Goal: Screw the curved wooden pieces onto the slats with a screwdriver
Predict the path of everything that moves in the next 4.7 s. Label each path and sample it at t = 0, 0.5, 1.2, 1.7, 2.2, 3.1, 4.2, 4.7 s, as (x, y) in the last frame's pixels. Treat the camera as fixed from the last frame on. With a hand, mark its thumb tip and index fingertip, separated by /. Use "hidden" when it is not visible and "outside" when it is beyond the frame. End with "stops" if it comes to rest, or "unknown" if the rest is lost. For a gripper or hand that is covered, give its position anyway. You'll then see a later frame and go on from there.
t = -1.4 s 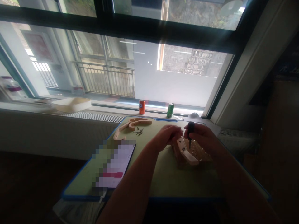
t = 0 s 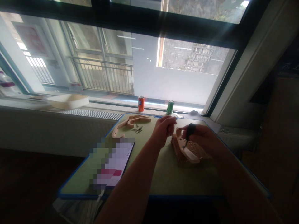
left hand: (175, 119)/(174, 125) (178, 122)/(177, 127) (177, 128)/(177, 128) (181, 130)/(181, 131) (185, 132)/(188, 134) (190, 134)/(192, 132) (193, 136)/(194, 133) (192, 140)/(192, 136)
right hand: (189, 139)/(183, 129) (188, 137)/(183, 128) (188, 133)/(185, 126) (187, 133)/(184, 125) (188, 129)/(185, 124) (193, 125)/(189, 120) (192, 126)/(192, 119) (197, 120)/(196, 125)

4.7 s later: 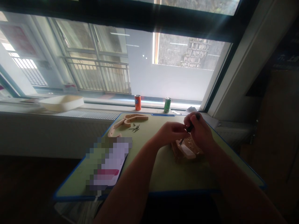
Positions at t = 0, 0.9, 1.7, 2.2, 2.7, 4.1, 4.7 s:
left hand: (188, 136)/(188, 132) (184, 145)/(179, 144) (182, 144)/(183, 142) (186, 136)/(185, 131) (186, 134)/(187, 130) stops
right hand: (193, 116)/(191, 120) (192, 115)/(192, 118) (190, 115)/(190, 118) (186, 122)/(184, 117) (188, 122)/(186, 113) (192, 122)/(197, 119) (191, 123)/(191, 117)

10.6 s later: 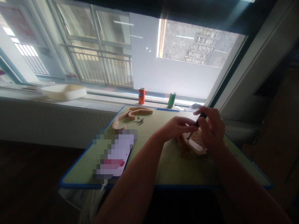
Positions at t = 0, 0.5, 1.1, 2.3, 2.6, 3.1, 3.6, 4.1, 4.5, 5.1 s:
black-handled screwdriver: (197, 125) (196, 124) (196, 124) (194, 127) (193, 128) (207, 125) (191, 131) (201, 138) (202, 129) (203, 117)
curved wooden hook piece: (192, 142) (192, 142) (192, 142) (192, 142) (192, 142) (189, 140) (186, 141) (186, 139) (180, 140) (177, 136)
left hand: (197, 130)/(198, 127) (196, 128)/(197, 125) (195, 128)/(197, 125) (196, 134)/(199, 131) (195, 135)/(197, 132) (185, 118)/(181, 117) (185, 125)/(184, 124) (187, 122)/(184, 119) (182, 121)/(181, 121) (166, 117)/(169, 113)
right hand: (201, 119)/(200, 107) (201, 119)/(200, 107) (203, 118)/(200, 110) (197, 120)/(197, 116) (195, 122)/(195, 118) (211, 112)/(209, 111) (187, 118)/(188, 121) (188, 128)/(192, 135) (183, 128)/(185, 136) (200, 110)/(199, 111)

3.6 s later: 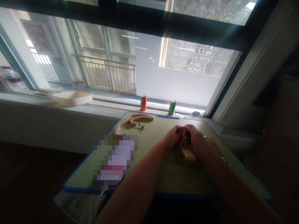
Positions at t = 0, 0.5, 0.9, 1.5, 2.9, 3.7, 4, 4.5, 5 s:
black-handled screwdriver: (189, 139) (198, 146) (199, 137) (200, 126) (208, 134) (206, 135) (206, 135) (204, 136) hidden
curved wooden hook piece: (185, 149) (185, 147) (179, 148) (176, 144) (177, 151) (175, 148) stops
plastic-wrapped wooden slats: (197, 152) (200, 151) (195, 150) (196, 149) (194, 147) (194, 150) (194, 149) (190, 151) (190, 151)
left hand: (184, 133)/(183, 132) (185, 130)/(183, 127) (181, 129)/(180, 129) (166, 125)/(169, 121) (179, 122)/(179, 130) (177, 124)/(179, 133) (177, 122)/(180, 133) (160, 123)/(161, 120) (161, 127)/(151, 122)
right hand: (185, 127)/(186, 130) (186, 136)/(190, 143) (181, 136)/(183, 144) (197, 119)/(196, 120) (207, 127)/(206, 127) (206, 127)/(204, 128) (206, 128)/(203, 128) (202, 129)/(201, 128) (201, 129)/(200, 130)

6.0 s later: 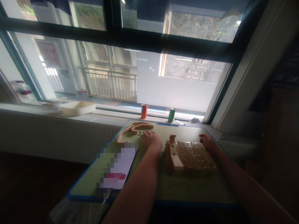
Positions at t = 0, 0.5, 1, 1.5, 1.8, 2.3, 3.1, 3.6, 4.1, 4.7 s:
black-handled screwdriver: hidden hidden hidden hidden hidden (196, 129) (206, 175) (211, 177) (191, 143) (193, 148)
curved wooden hook piece: (141, 127) (141, 127) (141, 127) (140, 127) (139, 128) (177, 114) (186, 151) stops
left hand: (159, 136)/(151, 132) (158, 137)/(151, 134) (158, 135)/(155, 132) (156, 136)/(154, 133) (157, 136)/(154, 133) (156, 134)/(154, 133) (151, 135)/(152, 136) (151, 135)/(152, 136) (152, 136)/(153, 138) (153, 136)/(155, 137)
right hand: (201, 137)/(199, 137) (188, 126)/(186, 126) unknown

